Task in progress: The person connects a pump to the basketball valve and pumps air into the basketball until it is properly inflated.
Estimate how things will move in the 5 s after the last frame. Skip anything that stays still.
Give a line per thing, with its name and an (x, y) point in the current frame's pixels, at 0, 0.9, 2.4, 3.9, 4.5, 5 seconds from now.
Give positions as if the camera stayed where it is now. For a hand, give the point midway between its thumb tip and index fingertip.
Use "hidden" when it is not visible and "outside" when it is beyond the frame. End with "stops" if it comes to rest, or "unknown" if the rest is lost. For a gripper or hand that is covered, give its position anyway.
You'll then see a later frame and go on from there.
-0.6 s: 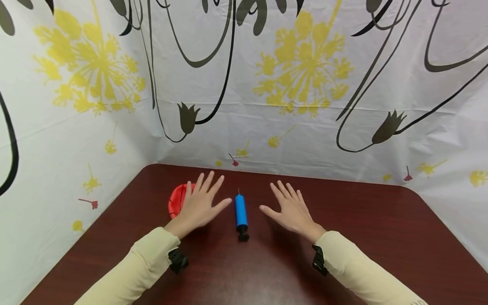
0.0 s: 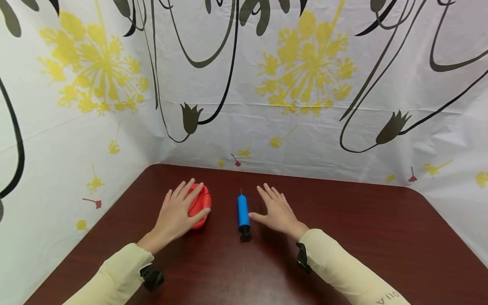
red basketball: (194, 204) (194, 204) (190, 199) (191, 195) (194, 191) (208, 190)
blue hand pump with black plunger: (243, 214) (243, 214) (241, 214) (251, 212) (256, 216) (267, 224)
left hand: (209, 198) (208, 212) (208, 213) (199, 200) (204, 198) (220, 203)
right hand: (258, 201) (243, 205) (244, 206) (254, 202) (257, 208) (263, 214)

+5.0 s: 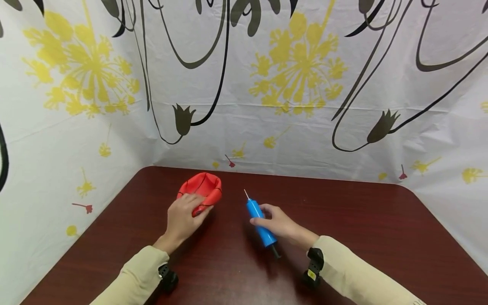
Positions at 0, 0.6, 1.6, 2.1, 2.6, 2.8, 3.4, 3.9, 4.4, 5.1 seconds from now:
red basketball: (201, 191) (214, 194) (226, 194) (227, 194) (225, 193) (227, 194) (226, 196) (231, 204) (232, 208) (233, 204)
blue hand pump with black plunger: (261, 225) (264, 236) (266, 239) (264, 240) (264, 239) (266, 238) (263, 239) (265, 240) (275, 239) (280, 240)
left hand: (214, 205) (227, 210) (236, 210) (234, 211) (233, 211) (235, 213) (237, 213) (233, 217) (243, 223) (247, 220)
right hand: (258, 215) (257, 227) (255, 228) (253, 229) (254, 230) (255, 230) (251, 229) (253, 230) (261, 234) (262, 237)

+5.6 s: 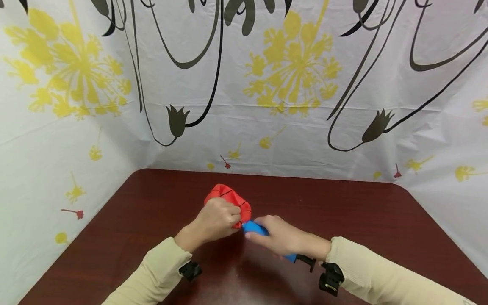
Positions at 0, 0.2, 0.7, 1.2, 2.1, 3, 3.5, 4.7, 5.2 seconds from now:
red basketball: (229, 206) (228, 205) (231, 200) (230, 199) (231, 205) (217, 206) (214, 197) (200, 190) (197, 188)
blue hand pump with black plunger: (271, 241) (269, 241) (271, 237) (269, 238) (269, 237) (255, 226) (248, 217) (237, 202) (234, 199)
left hand: (246, 222) (245, 221) (245, 219) (245, 221) (245, 225) (259, 217) (252, 212) (253, 198) (248, 198)
right hand: (252, 237) (251, 236) (262, 234) (261, 238) (263, 236) (250, 225) (255, 218) (257, 211) (266, 209)

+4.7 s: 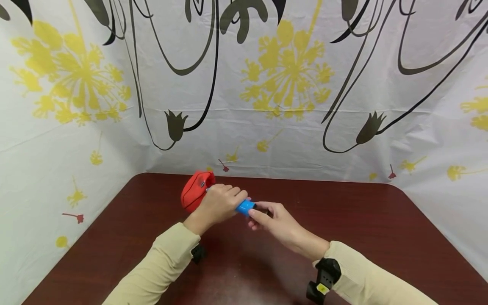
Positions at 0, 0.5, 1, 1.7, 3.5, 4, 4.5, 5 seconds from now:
red basketball: (198, 191) (195, 189) (196, 191) (186, 193) (187, 197) (199, 203) (196, 199) (190, 196)
blue hand pump with black plunger: (234, 202) (230, 199) (230, 201) (220, 198) (222, 203) (233, 207) (233, 203) (229, 200)
left hand: (250, 199) (245, 198) (245, 202) (236, 205) (237, 210) (245, 212) (245, 209) (244, 207)
right hand: (253, 211) (262, 209) (265, 214) (280, 222) (297, 235) (277, 227) (273, 220) (302, 230)

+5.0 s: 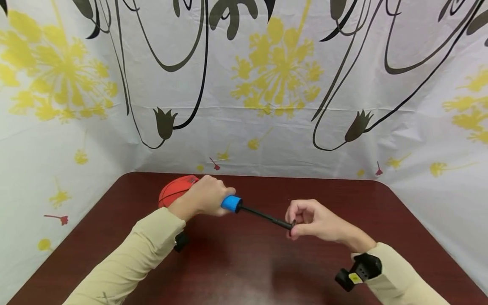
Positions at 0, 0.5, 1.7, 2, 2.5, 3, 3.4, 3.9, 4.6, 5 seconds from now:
red basketball: (179, 195) (194, 202) (187, 196) (194, 208) (180, 197) (192, 209) (183, 202) (177, 196) (178, 197) (184, 199)
blue hand pump with black plunger: (219, 198) (231, 208) (219, 201) (225, 208) (215, 203) (225, 208) (217, 201) (212, 200) stops
left hand: (235, 206) (244, 212) (234, 207) (237, 214) (229, 210) (237, 213) (230, 206) (227, 207) stops
right hand: (292, 227) (272, 226) (292, 232) (260, 226) (276, 235) (274, 230) (262, 219) (279, 232) (279, 228) (248, 212)

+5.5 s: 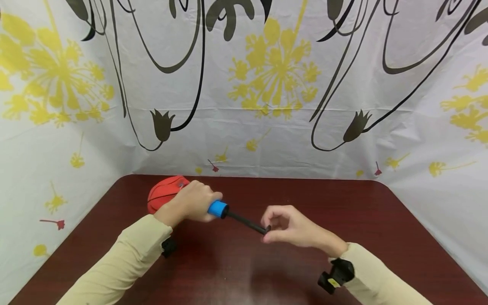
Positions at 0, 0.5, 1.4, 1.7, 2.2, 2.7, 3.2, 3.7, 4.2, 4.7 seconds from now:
red basketball: (169, 198) (179, 210) (172, 210) (183, 212) (174, 207) (181, 207) (176, 208) (171, 209) (182, 207) (177, 209)
blue hand pump with black plunger: (205, 203) (211, 209) (205, 209) (214, 211) (206, 208) (216, 214) (211, 208) (203, 206) (217, 208) (213, 206)
left hand: (221, 210) (223, 215) (219, 215) (225, 215) (221, 214) (227, 219) (223, 213) (217, 212) (229, 211) (227, 208)
right hand: (268, 234) (259, 231) (277, 240) (254, 230) (281, 238) (254, 232) (256, 227) (276, 231) (255, 221) (259, 217)

